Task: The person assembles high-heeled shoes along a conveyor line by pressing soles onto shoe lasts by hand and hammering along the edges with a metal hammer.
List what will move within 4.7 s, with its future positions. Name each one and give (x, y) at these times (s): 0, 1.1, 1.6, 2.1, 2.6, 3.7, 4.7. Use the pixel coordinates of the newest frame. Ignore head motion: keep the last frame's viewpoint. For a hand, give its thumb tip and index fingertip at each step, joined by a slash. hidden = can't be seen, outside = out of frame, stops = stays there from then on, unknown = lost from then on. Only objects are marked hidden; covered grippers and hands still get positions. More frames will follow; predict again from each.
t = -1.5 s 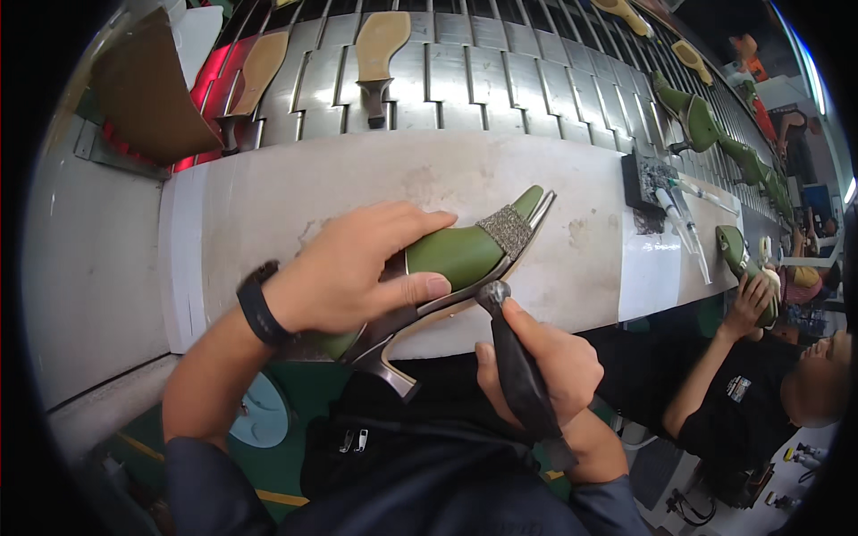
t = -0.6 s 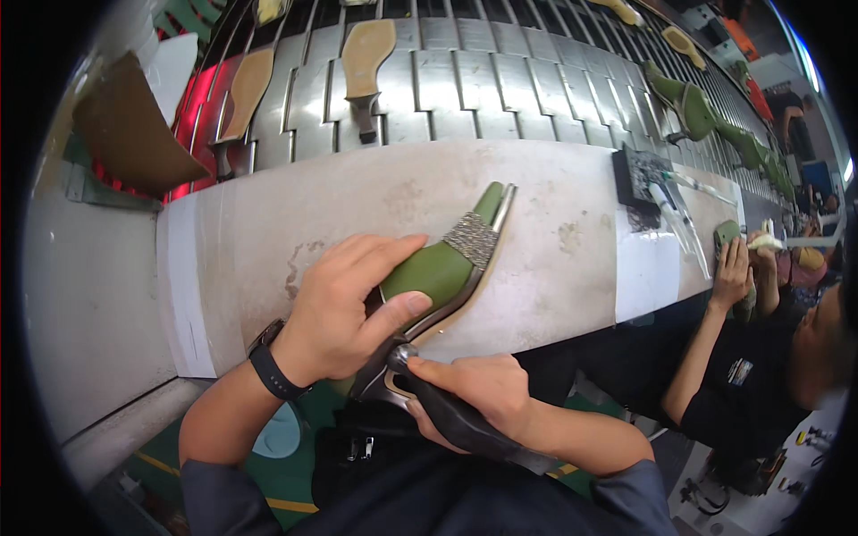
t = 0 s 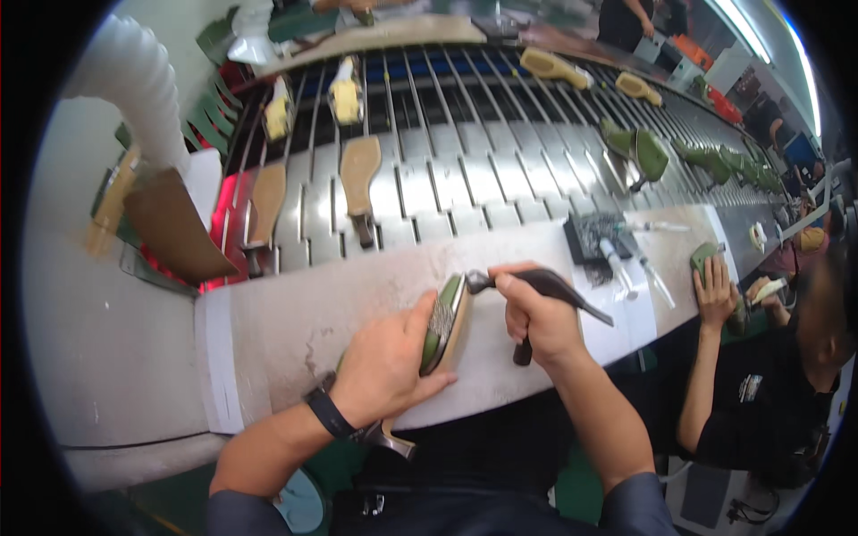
metal cobbler's hammer: (539, 285) (596, 466) (483, 445) (463, 416) (444, 427) (430, 405) (410, 351)
green shoe last with silver high-heeled sandal: (432, 348) (373, 429) (341, 372) (342, 368) (332, 362) (327, 357) (336, 383)
left hand: (448, 371)/(430, 288) (471, 442)/(483, 375) (411, 437)/(373, 412) (411, 430)/(364, 400) (387, 425)/(363, 403) (375, 430)/(361, 409) (368, 448)/(353, 423)
right hand: (500, 280)/(492, 276) (539, 492)/(536, 445) (455, 446)/(446, 423) (446, 416)/(435, 394) (411, 439)/(399, 408) (396, 419)/(389, 387) (405, 332)/(396, 320)

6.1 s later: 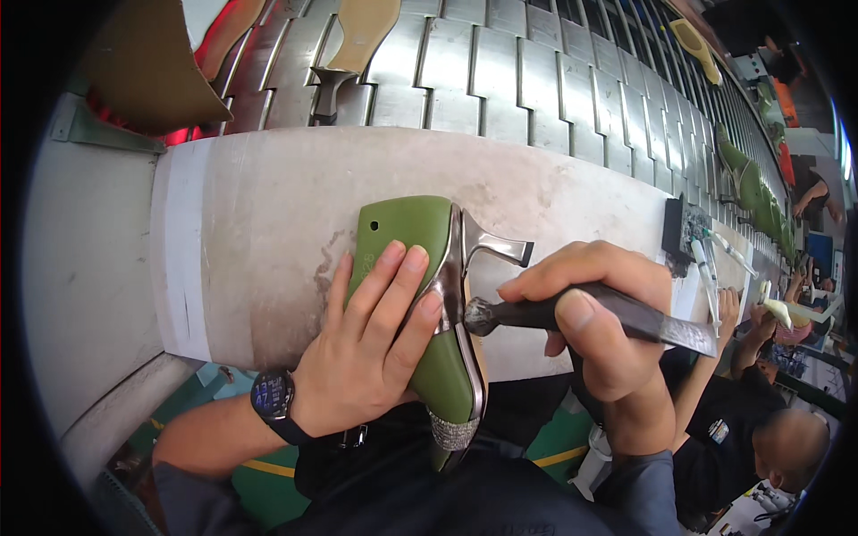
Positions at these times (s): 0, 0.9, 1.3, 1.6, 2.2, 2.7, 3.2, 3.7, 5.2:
metal cobbler's hammer: (590, 311) (597, 291) stops
green shoe last with silver high-heeled sandal: (429, 315) (523, 305) (514, 33) (540, 42) stops
tan sole with silver heel: (359, 40) (359, 40) (359, 40) (359, 40) (359, 40) (370, 20) (497, 184) (450, 193) (534, 211)
left hand: (429, 356)/(441, 288) (478, 317)/(525, 189) (456, 377)/(465, 350) (460, 403)/(473, 378) (463, 290)/(475, 225) (375, 68)/(356, 40) (434, 78)/(426, 38) outside (356, 420)/(367, 442)
right hand: (558, 296)/(534, 285) (481, 373)/(573, 353) (517, 46)/(549, 31) (320, 373)/(286, 280) (329, 393)/(281, 333) (544, 282)/(561, 254) (504, 277)/(510, 239) (483, 330)/(474, 295) (481, 305)/(487, 285)

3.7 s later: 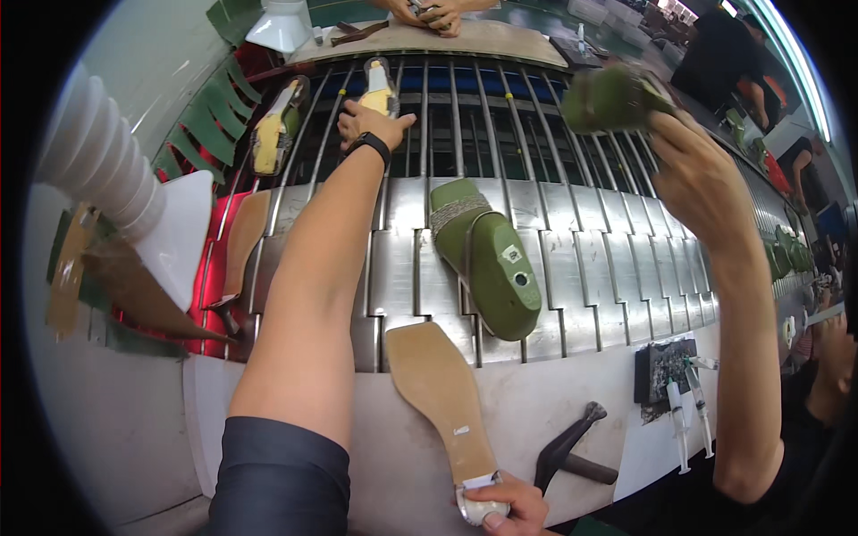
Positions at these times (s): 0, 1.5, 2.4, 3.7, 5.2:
tan sole with silver heel: (448, 409) (491, 451) (412, 480) outside outside
green shoe last with silver straps: (377, 91) outside outside hidden hidden
left hand: (415, 119)/(358, 102) outside outside outside unknown
right hand: (479, 504)/(472, 480) (469, 496)/(463, 492) (469, 523)/(459, 486) outside outside

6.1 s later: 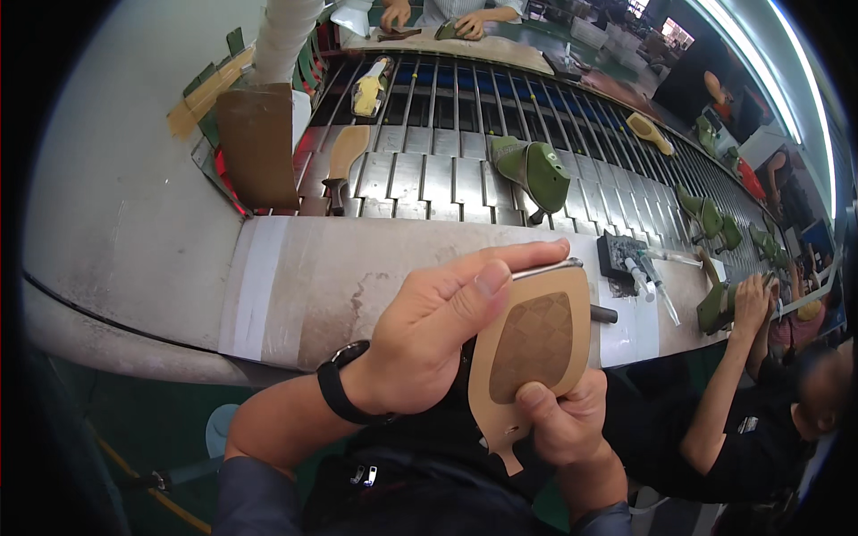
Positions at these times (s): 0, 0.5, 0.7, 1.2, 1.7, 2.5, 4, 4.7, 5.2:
tan sole with silver heel: (526, 362) (542, 310) (538, 300) (483, 381) (439, 425) (432, 347) (428, 366) (398, 357) (397, 355)
green shoe last with silver straps: (472, 355) (494, 310) (500, 308) (494, 312) (416, 366) (424, 294) (402, 335) (372, 327) (369, 339)
left hand: (503, 252)/(554, 247) (525, 200)/(552, 197) (533, 264)/(537, 185) (461, 338)/(505, 279) (409, 387)/(418, 344) (353, 348)/(356, 318) (444, 287)/(458, 253) (385, 229)/(432, 265) (372, 222)/(402, 237)
right hand: (523, 384)/(499, 366) (555, 306)/(520, 312) (549, 300)/(518, 303) (524, 401)/(492, 408) (443, 441)/(447, 451) (419, 364)/(434, 353) (439, 351)/(464, 270) (425, 330)/(411, 283) (452, 278)/(452, 271)

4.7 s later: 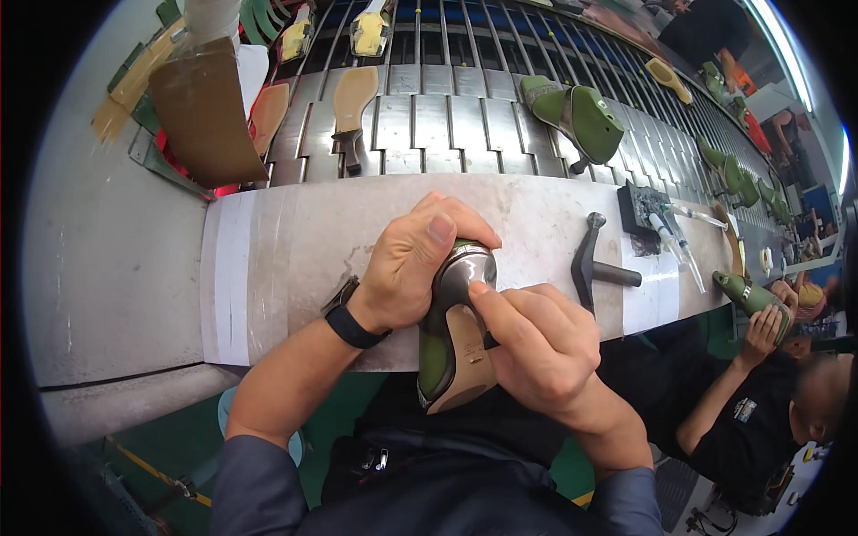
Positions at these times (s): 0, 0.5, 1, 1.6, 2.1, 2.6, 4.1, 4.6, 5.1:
tan sole with silver heel: (466, 355) (458, 342) (498, 333) (493, 334) (484, 336) (482, 338) (439, 357) (426, 369) (423, 380)
green shoe last with silver straps: (437, 328) (427, 333) (458, 324) (451, 333) (442, 338) (442, 336) (424, 322) (416, 327) (415, 330)
left hand: (447, 215)/(491, 244) (419, 199)/(451, 209) (501, 180)/(510, 208) (500, 196)/(499, 215) (489, 194)/(492, 213) (485, 193)/(488, 214) (417, 382)/(407, 336) (419, 387)/(411, 346) (423, 390)/(416, 360)
right hand: (491, 321)/(483, 278) (514, 258)/(510, 247) (500, 245)/(526, 239) (472, 277)/(506, 278) (470, 288)/(501, 261) (469, 296)/(493, 265) (443, 369)/(441, 300) (438, 378)/(437, 308) (438, 389)/(439, 317)

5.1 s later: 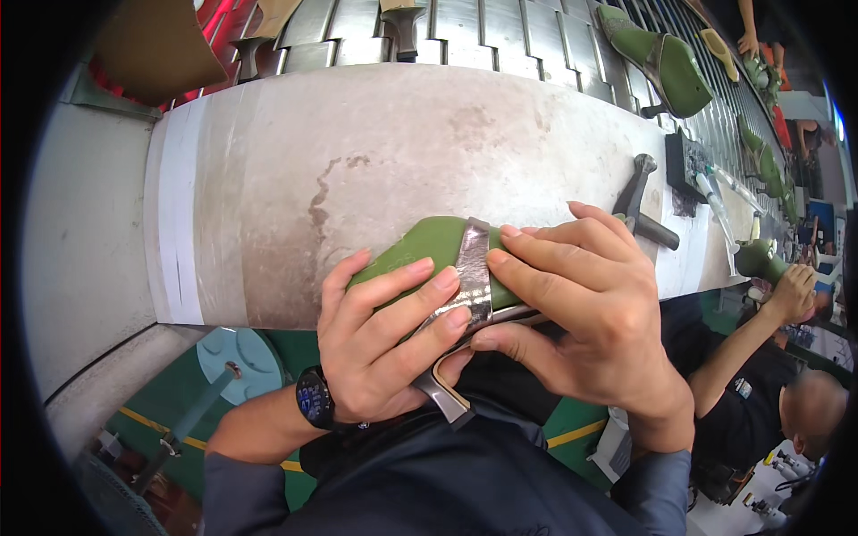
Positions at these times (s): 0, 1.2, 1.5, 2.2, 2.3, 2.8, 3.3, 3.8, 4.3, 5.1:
metal cobbler's hammer: (634, 214) (620, 220) (608, 244) (675, 290) (678, 277) (688, 233) (558, 377) (532, 391) (631, 333) (740, 282)
tan sole with silver heel: (472, 338) (552, 247) (556, 241) (574, 223) (574, 218) (559, 249) (552, 256) (516, 277) (542, 263) (531, 258)
green shoe last with silver straps: (463, 268) (519, 225) (528, 225) (540, 236) (540, 236) (532, 243) (532, 240) (506, 239) (518, 240) (512, 235)
left hand: (462, 345)/(468, 312) (511, 273)/(490, 215) (523, 252)/(550, 137) (526, 273)/(583, 155) (523, 273)/(585, 156) (523, 273)/(578, 157) (524, 281)/(576, 152) (496, 241)/(505, 176) (536, 277)/(541, 149) (512, 267)/(536, 140)
right hand: (489, 348)/(504, 254) (638, 228)/(637, 191) (619, 248)/(626, 206) (625, 282)/(638, 238) (628, 276)/(638, 235) (642, 218)/(640, 192) (510, 344)/(547, 310) (486, 375)/(507, 336) (590, 331)/(595, 285) (755, 294)/(733, 227)

